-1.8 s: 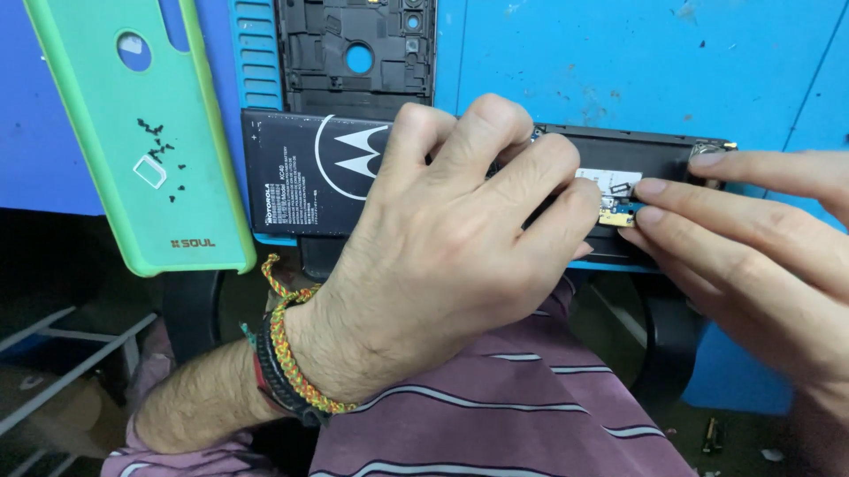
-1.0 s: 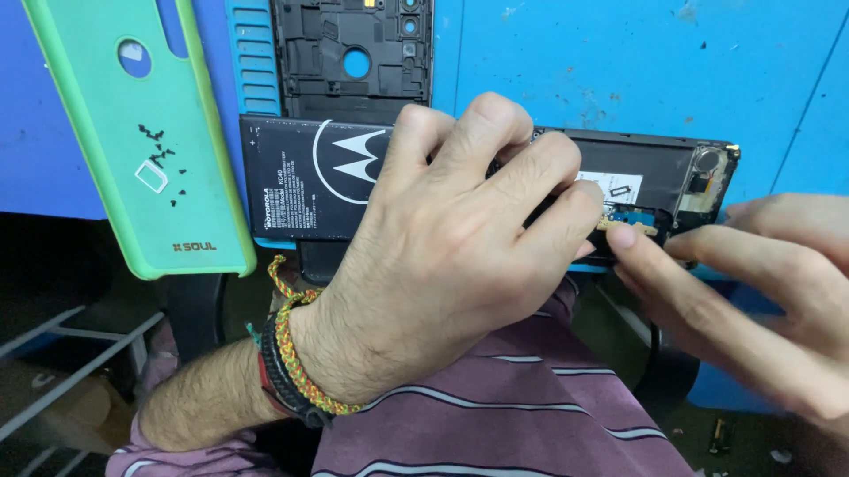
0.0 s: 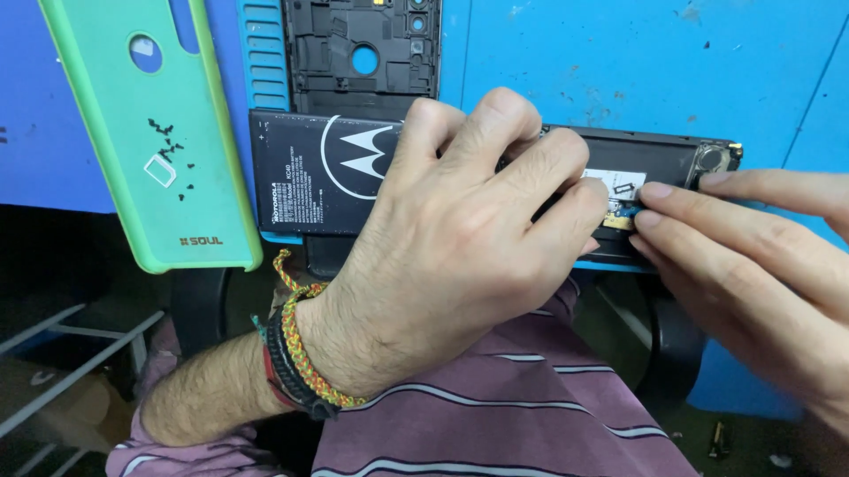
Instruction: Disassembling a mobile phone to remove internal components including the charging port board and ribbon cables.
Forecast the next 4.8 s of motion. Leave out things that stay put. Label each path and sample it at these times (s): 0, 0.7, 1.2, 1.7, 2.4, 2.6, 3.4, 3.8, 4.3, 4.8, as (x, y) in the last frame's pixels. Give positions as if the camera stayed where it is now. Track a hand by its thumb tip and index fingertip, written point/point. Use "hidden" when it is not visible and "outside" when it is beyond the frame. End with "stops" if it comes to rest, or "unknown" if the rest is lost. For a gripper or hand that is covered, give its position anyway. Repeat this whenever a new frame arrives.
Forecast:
small blue charging port board: (620, 215) (623, 213) (637, 213) (631, 213) (626, 210) (621, 206) (642, 231) (652, 242) (768, 265) (809, 243)
black plastic loudspeaker module: (610, 237) (610, 240) (616, 236) (612, 235) (608, 236) (608, 236) (614, 230) (639, 242) (750, 266) (776, 241)
left hand: (589, 165)/(555, 208) (579, 159)/(555, 210) (581, 161)/(553, 218) (583, 161)/(547, 222) (577, 158)/(542, 225) (580, 160)/(554, 217) (593, 173)/(569, 214) (628, 190)/(613, 236) (822, 276)/(822, 239) outside
right hand: (664, 264)/(640, 215) (675, 292)/(627, 230) (694, 301)/(645, 247) (679, 319)/(637, 241) (660, 280)/(620, 231) (670, 275)/(626, 225) (640, 254)/(631, 231) (657, 249)/(658, 214) (761, 286)/(774, 225) (796, 201)/(790, 188)

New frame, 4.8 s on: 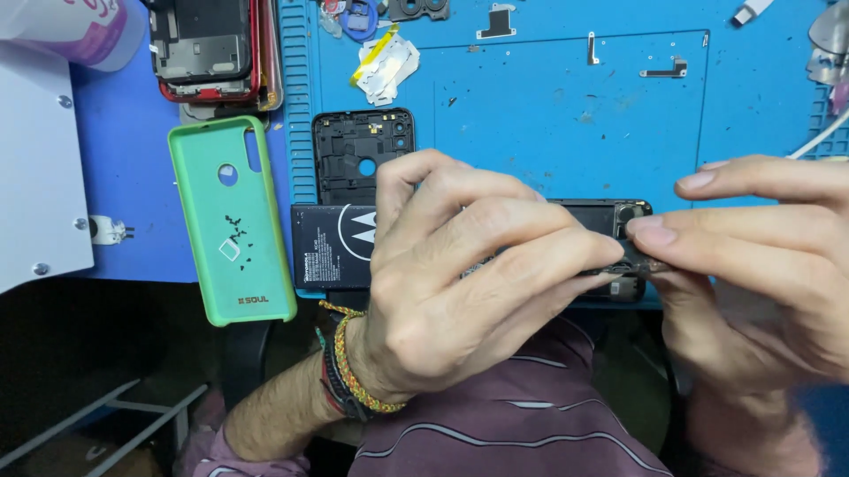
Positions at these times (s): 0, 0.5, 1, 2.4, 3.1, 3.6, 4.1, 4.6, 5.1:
small blue charging port board: (634, 268) (627, 266) (609, 264) (590, 269) (586, 276) (583, 281) (579, 286) (598, 253) (576, 249)
black plastic loudspeaker module: (616, 268) (612, 269) (593, 267) (561, 262) (574, 268) (550, 268) (549, 270) (556, 260) (530, 256)
left hand: (608, 257)/(610, 239) (568, 239)/(602, 244) (531, 236)/(576, 239) (544, 245)/(528, 217) (521, 246)/(556, 267) (500, 268)/(563, 295) (484, 268)/(552, 297) (551, 256)/(539, 255) (552, 254)/(526, 251)
right hand: (653, 241)/(651, 233) (651, 256)/(657, 248) (650, 283)/(647, 244) (640, 263)/(627, 238) (645, 288)/(620, 249) (634, 301)/(602, 246) (619, 310)/(599, 258) (602, 261)/(609, 230) (566, 261)/(580, 239)

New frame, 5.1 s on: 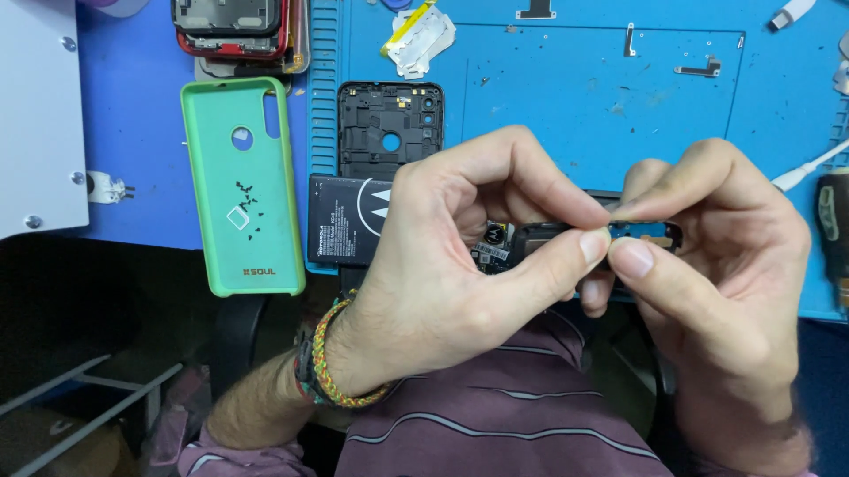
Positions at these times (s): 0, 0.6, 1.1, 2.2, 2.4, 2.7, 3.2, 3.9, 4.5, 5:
small blue charging port board: (634, 232) (612, 243) (637, 242) (651, 292) (661, 312) (681, 346) (678, 353) hidden hidden hidden
black plastic loudspeaker module: (584, 237) (593, 262) (599, 249) (640, 289) (653, 306) (682, 330) (680, 335) (692, 319) (703, 319) (691, 316)
left hand: (614, 235)/(588, 230) (564, 207)/(599, 168) (605, 247)/(573, 253) (628, 302)/(603, 290) (597, 320)/(620, 299) (585, 352)/(635, 322) (577, 357)/(634, 321) (598, 354)/(641, 326) (593, 358)/(648, 319) (616, 356)/(649, 313)
right hand: (619, 244)/(630, 225) (639, 240)/(644, 227) (626, 245)/(655, 239) (668, 305)/(686, 267) (686, 321)/(697, 296) (734, 342)/(671, 288) (724, 375)/(725, 308) (710, 352)/(733, 335) (733, 382)/(721, 264) (771, 406)/(748, 294)

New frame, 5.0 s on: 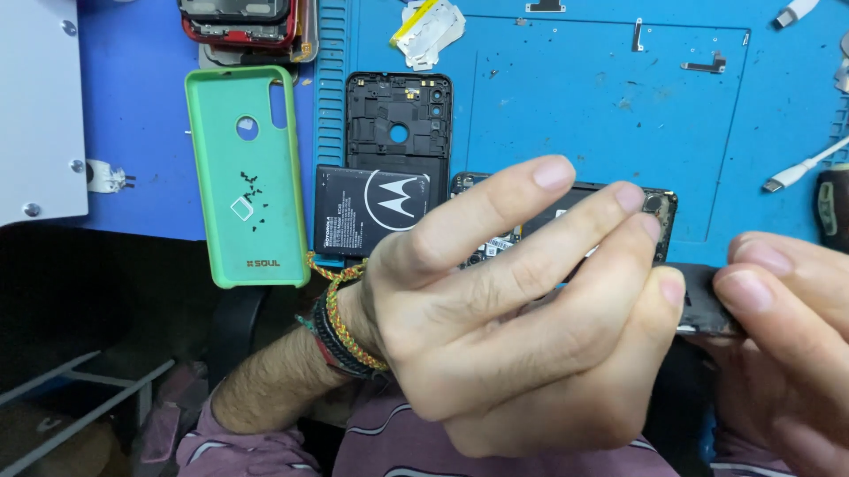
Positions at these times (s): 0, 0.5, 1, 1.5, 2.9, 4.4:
small blue charging port board: hidden (693, 299) (689, 291) (688, 266) (669, 194) (621, 205)
black plastic loudspeaker module: (700, 301) (692, 284) (689, 277) (686, 260) (641, 218) (610, 222)
left hand: (643, 329)/(670, 292) (605, 280)/(650, 268) (601, 269)/(653, 248) (610, 239)/(634, 240) (606, 210)/(614, 184) (590, 244)/(604, 217)
right hand: (772, 393)/(752, 283) (701, 267)/(736, 247) (704, 275)/(736, 247) (711, 271)/(752, 257) (659, 247)/(732, 210) (681, 259)/(646, 190)

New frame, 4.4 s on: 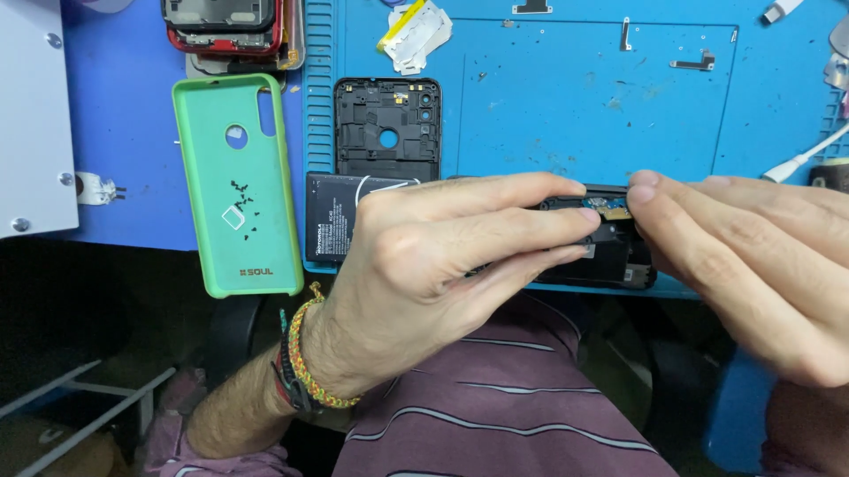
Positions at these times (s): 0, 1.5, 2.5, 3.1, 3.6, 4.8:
small blue charging port board: (609, 208) hidden (734, 283) (659, 282) (734, 251) (742, 214)
black plastic loudspeaker module: (600, 225) (569, 234) (591, 225) (563, 237) stops
left hand: (579, 249)/(592, 222) (621, 303)/(625, 289) (638, 254)/(626, 260) (689, 319)/(671, 318) (606, 293)/(599, 263) (531, 231)/(525, 255)
right hand: (671, 260)/(635, 192) (629, 265)/(625, 284) (743, 291)/(721, 289) (667, 292)/(675, 291) (742, 253)/(700, 268) (740, 228)/(699, 244)

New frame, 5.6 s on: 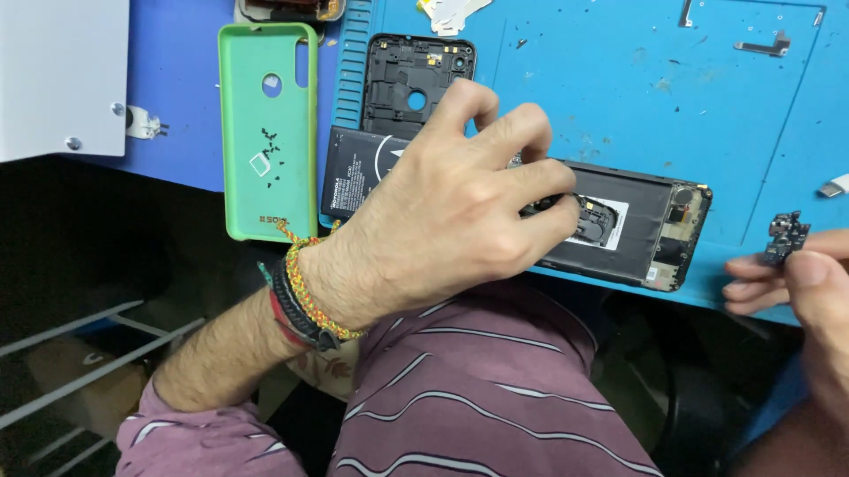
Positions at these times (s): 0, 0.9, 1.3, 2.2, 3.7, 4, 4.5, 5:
small blue charging port board: (785, 238) (791, 244) (732, 275) (720, 238) (719, 228) (719, 228) (739, 220) (751, 214)
black plastic loudspeaker module: (573, 217) (414, 70) (423, 72) stops
left hand: (548, 154)/(528, 211) (425, 72)/(385, 56) (691, 257)/(722, 233) (698, 271)/(691, 265) (685, 261)/(687, 261) (692, 266)/(694, 262) (697, 261)/(699, 258) (691, 264)/(699, 261)
right hand: (802, 258)/(784, 248) (792, 263)/(800, 243) (747, 291)/(746, 259) (752, 249)/(750, 233) (790, 235)/(809, 198) (702, 277)/(768, 234) (738, 278)/(736, 230) (792, 302)/(749, 248)

